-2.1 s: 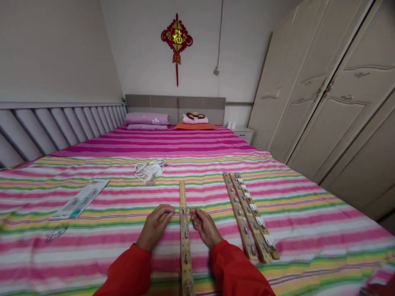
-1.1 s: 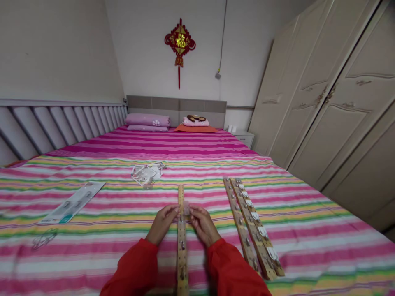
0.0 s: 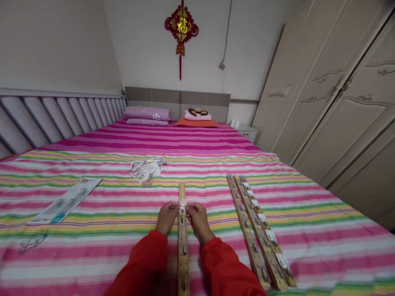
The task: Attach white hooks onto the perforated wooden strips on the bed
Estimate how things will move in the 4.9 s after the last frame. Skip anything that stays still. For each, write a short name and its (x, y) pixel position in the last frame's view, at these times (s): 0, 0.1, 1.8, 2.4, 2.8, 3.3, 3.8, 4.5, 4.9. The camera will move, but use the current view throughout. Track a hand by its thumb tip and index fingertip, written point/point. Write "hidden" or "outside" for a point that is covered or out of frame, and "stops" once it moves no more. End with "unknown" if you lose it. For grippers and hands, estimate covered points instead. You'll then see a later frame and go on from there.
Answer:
clear adhesive hook: hidden hidden (142, 184) (171, 189) (193, 207) (190, 205) (190, 203) (184, 197) (183, 194)
left hand: (183, 205)/(181, 206) (183, 206)/(180, 206) (149, 184)/(146, 183) (168, 194)/(169, 193) (185, 213)/(191, 211) (186, 206)/(187, 201) (188, 203)/(187, 204) (181, 193)/(178, 197) (182, 193)/(179, 197)
right hand: (185, 206)/(186, 206) (185, 206)/(186, 206) (188, 205)/(188, 203) (191, 203)/(188, 205) (200, 197)/(191, 202) (195, 204)/(195, 202) (196, 203)/(196, 203) (192, 197)/(191, 200) (187, 194)/(189, 201)

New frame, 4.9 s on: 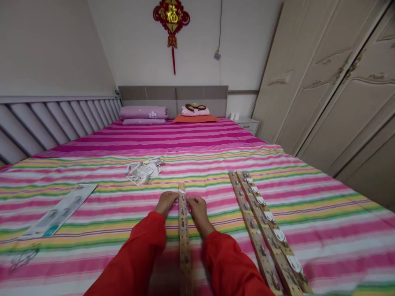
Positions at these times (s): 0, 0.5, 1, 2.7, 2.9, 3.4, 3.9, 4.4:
clear adhesive hook: hidden hidden hidden (160, 179) (174, 182) (178, 185) stops
left hand: (181, 195)/(178, 199) (181, 196)/(178, 199) (183, 197)/(185, 194) (161, 183)/(160, 184) (173, 186)/(171, 185) (178, 185)/(177, 188) (180, 186)/(179, 190) (180, 187)/(178, 191)
right hand: (187, 195)/(189, 202) (186, 198)/(190, 203) (185, 198)/(183, 193) (191, 193)/(188, 197) (191, 192)/(189, 194) (190, 190)/(190, 189) (188, 188)/(187, 184) (187, 192)/(183, 186)

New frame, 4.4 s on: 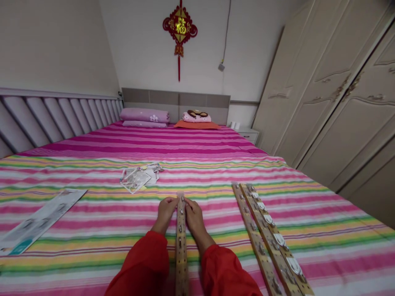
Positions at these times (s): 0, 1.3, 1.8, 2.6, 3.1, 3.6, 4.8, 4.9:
perforated wooden strip: (181, 243) (181, 243) (181, 243) (181, 243) (183, 274) (188, 293) outside outside
left hand: (180, 199)/(177, 203) (182, 200)/(185, 195) (176, 201)/(174, 194) (159, 252)/(162, 241) (158, 264)/(161, 257) (159, 266)/(160, 256) outside outside

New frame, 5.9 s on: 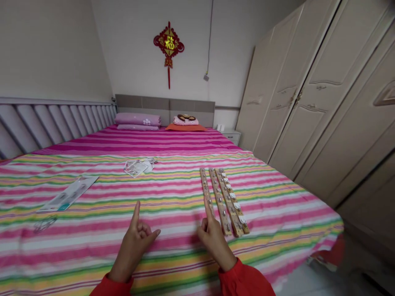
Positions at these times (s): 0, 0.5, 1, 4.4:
perforated wooden strip: (207, 197) (211, 201) (199, 200) (158, 201)
left hand: (159, 227)/(136, 204) (177, 236)/(161, 217) (183, 238)/(175, 226) (130, 197)/(133, 193)
right hand: (200, 228)/(201, 199) (224, 241)/(217, 244) (209, 235)/(206, 235) (161, 229)/(159, 228)

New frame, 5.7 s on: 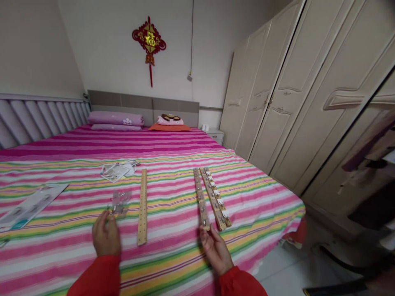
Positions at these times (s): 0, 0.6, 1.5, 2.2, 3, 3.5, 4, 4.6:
perforated wooden strip: (201, 197) (187, 206) (140, 200) (135, 212) (132, 221) (145, 217) (156, 214) (154, 210)
left hand: (112, 216)/(110, 209) (191, 237)/(180, 216) (134, 210)/(133, 206) (130, 194)/(129, 192) (124, 181)/(127, 182) (120, 176)/(125, 181) (124, 184)/(127, 181) (147, 223)/(143, 210)
right hand: (208, 224)/(205, 224) (180, 251)/(178, 237) (133, 240)/(132, 229) (128, 257)/(128, 248) (137, 283)/(129, 267) unknown

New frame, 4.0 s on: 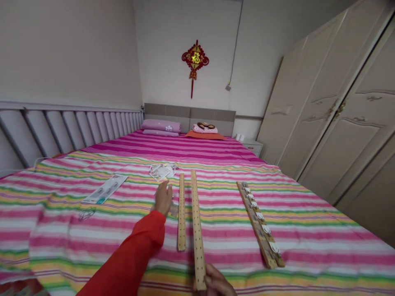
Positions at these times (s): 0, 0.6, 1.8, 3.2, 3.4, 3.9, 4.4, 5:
perforated wooden strip: (197, 222) (194, 217) (192, 208) (188, 205) stops
perforated wooden strip: (253, 220) (253, 220) (254, 218) (208, 207) (189, 202) (176, 202) (175, 200) (178, 205)
left hand: (170, 185)/(172, 182) (186, 228)/(182, 213) (189, 228)/(190, 221) (184, 222)/(183, 213) (197, 228)/(181, 204) (177, 204)/(171, 196) (171, 197)/(173, 199) (174, 184)/(174, 184)
right hand: (207, 278)/(197, 264) (197, 254)/(195, 249) (274, 255)/(271, 254) (215, 237)/(214, 236) (194, 230)/(194, 230) (178, 228)/(180, 228) (177, 223)/(179, 223) (182, 231)/(181, 232)

